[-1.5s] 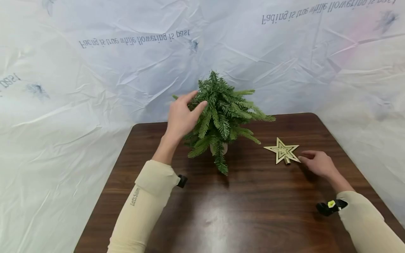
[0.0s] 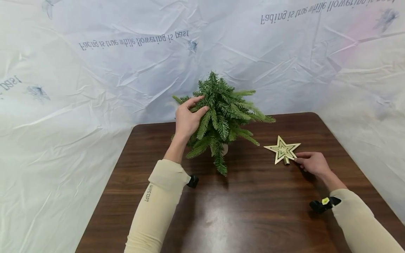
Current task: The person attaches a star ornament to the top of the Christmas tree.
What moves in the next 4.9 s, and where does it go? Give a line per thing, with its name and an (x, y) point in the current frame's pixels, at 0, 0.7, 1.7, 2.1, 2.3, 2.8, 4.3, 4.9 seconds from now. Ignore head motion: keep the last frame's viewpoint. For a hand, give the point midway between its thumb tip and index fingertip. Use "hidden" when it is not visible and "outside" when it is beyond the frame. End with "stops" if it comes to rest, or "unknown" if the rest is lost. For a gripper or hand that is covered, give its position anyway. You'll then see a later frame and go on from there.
gold star tree topper: (283, 150) (287, 135) (295, 97) (288, 84) (284, 79) (271, 70) (232, 48) (218, 43)
right hand: (299, 158) (300, 145) (309, 108) (302, 95) (298, 91) (284, 82) (244, 59) (230, 54)

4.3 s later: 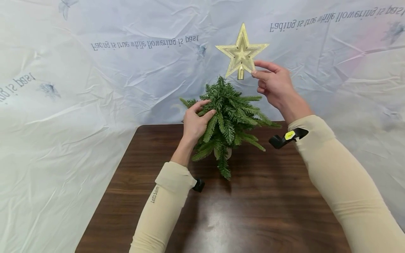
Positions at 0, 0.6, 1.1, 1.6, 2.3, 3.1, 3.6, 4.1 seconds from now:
gold star tree topper: (242, 53) (228, 48) (221, 50) (218, 56) (220, 58) (216, 64) stops
right hand: (253, 65) (239, 60) (233, 62) (231, 66) (232, 69) (231, 72) (232, 75) (233, 75)

